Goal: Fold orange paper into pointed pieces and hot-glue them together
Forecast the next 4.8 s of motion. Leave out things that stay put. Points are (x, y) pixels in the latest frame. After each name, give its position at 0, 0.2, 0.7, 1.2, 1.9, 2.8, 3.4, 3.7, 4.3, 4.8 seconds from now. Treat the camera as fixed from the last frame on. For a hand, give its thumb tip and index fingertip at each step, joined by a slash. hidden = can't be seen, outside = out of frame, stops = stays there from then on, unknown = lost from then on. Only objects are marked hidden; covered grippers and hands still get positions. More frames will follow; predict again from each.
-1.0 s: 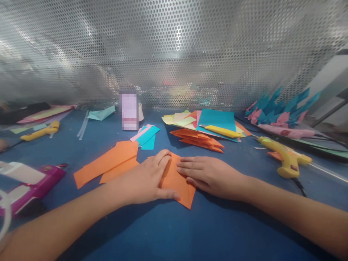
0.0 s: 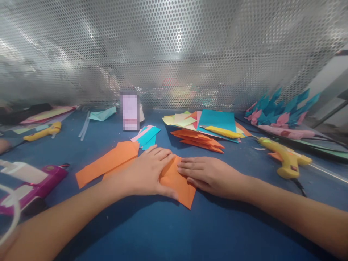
left hand: (181, 199)/(178, 160) (180, 172)/(177, 161) (177, 172)/(176, 161) (176, 172)/(171, 156) (177, 174)/(171, 157) (176, 173)/(173, 159) (177, 172)/(177, 160) (177, 168)/(180, 162) (177, 169)/(179, 164) (173, 170)/(182, 169)
right hand: (188, 180)/(176, 173) (188, 180)/(176, 173) (187, 180)/(177, 173) (188, 180)/(176, 174) (188, 179)/(176, 173) (188, 180)/(176, 173) (188, 180)/(176, 174) (188, 180)/(176, 174) (188, 176)/(181, 167) (189, 176)/(181, 168)

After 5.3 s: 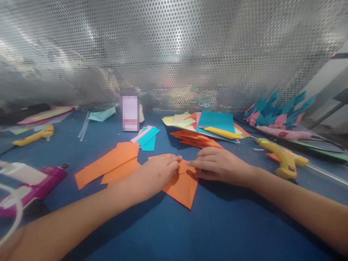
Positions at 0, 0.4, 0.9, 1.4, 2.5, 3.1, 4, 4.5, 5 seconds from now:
left hand: (173, 170)/(182, 167) (173, 171)/(182, 168) (173, 171)/(183, 167) (176, 171)/(182, 170) (173, 169)/(170, 175) (176, 172)/(178, 178) (176, 176)/(181, 178) (172, 166)/(175, 173) (171, 163)/(172, 165)
right hand: (196, 173)/(186, 165) (195, 170)/(183, 160) (195, 170)/(186, 158) (194, 174)/(187, 170) (192, 180)/(179, 172) (191, 180)/(179, 172) stops

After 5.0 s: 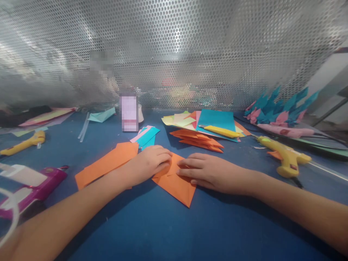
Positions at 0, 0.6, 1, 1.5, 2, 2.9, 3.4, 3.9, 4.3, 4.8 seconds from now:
partly folded orange paper: (176, 178) (176, 179) (176, 178) (176, 179) (175, 179) (175, 178) (179, 177) (183, 176) stops
left hand: (170, 163)/(171, 165) (170, 163)/(172, 159) (167, 164)/(170, 156) (167, 163)/(170, 156) (160, 171)/(162, 167) (160, 162)/(163, 167) (167, 162)/(168, 172) (168, 163)/(177, 169) (168, 165)/(181, 160) (168, 165)/(181, 160)
right hand: (191, 182)/(177, 175) (191, 182)/(177, 175) (191, 182)/(177, 174) (190, 182)/(176, 175) (190, 183)/(176, 174) (191, 182)/(176, 174) (186, 174)/(185, 160) (193, 155)/(186, 149) (194, 152)/(185, 142) (195, 152)/(184, 152)

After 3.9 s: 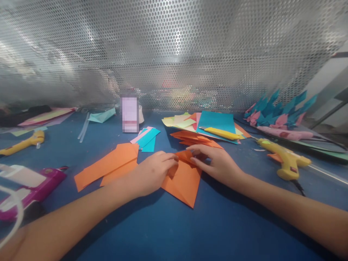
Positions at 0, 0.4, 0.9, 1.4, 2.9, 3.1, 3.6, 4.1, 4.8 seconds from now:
left hand: (168, 165)/(178, 171) (169, 167)/(181, 162) (169, 167)/(181, 162) (170, 167)/(181, 160) stops
right hand: (194, 157)/(187, 151) (195, 154)/(186, 144) (196, 153)/(185, 154) (195, 156)/(187, 161) (196, 156)/(189, 163) (197, 157)/(189, 164) (198, 158)/(188, 163) (198, 161)/(181, 161) (202, 152)/(193, 157)

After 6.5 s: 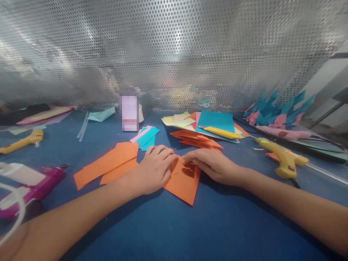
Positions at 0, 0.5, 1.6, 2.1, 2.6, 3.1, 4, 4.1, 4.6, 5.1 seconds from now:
left hand: (168, 166)/(180, 160) (169, 164)/(177, 158) (162, 157)/(163, 151) (164, 158)/(165, 157) (164, 159)/(170, 163) (164, 163)/(173, 164) (163, 165)/(170, 171) (164, 166)/(169, 173) (165, 169)/(169, 175) (159, 167)/(160, 177)
right hand: (194, 161)/(183, 160) (195, 163)/(183, 165) (190, 169)/(182, 171) (186, 177)/(181, 167) (186, 179)/(185, 172) (186, 179)/(179, 167) (185, 180)/(179, 168) (186, 180)/(179, 168) (185, 180)/(179, 167) (185, 180)/(175, 159)

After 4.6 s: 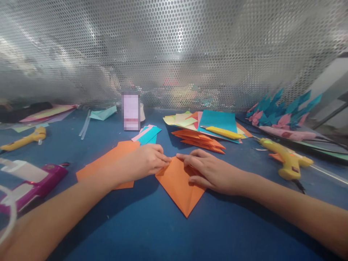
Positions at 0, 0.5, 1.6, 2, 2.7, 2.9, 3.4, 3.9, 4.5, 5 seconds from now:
left hand: (167, 169)/(171, 175) (161, 166)/(162, 176) (166, 162)/(179, 156) (165, 162)/(178, 157) (173, 164)/(171, 166) (181, 165)/(179, 169) (181, 193)/(176, 172) (181, 193)/(172, 178) (181, 193)/(174, 178) (180, 194)/(178, 182)
right hand: (187, 179)/(180, 167) (187, 180)/(177, 158) (188, 179)/(189, 172) (187, 179)/(188, 174) (188, 181)/(187, 171) (188, 181)/(187, 171) (191, 175)/(187, 170) (189, 190)/(196, 175) (191, 178)/(197, 176) (194, 167)/(198, 177)

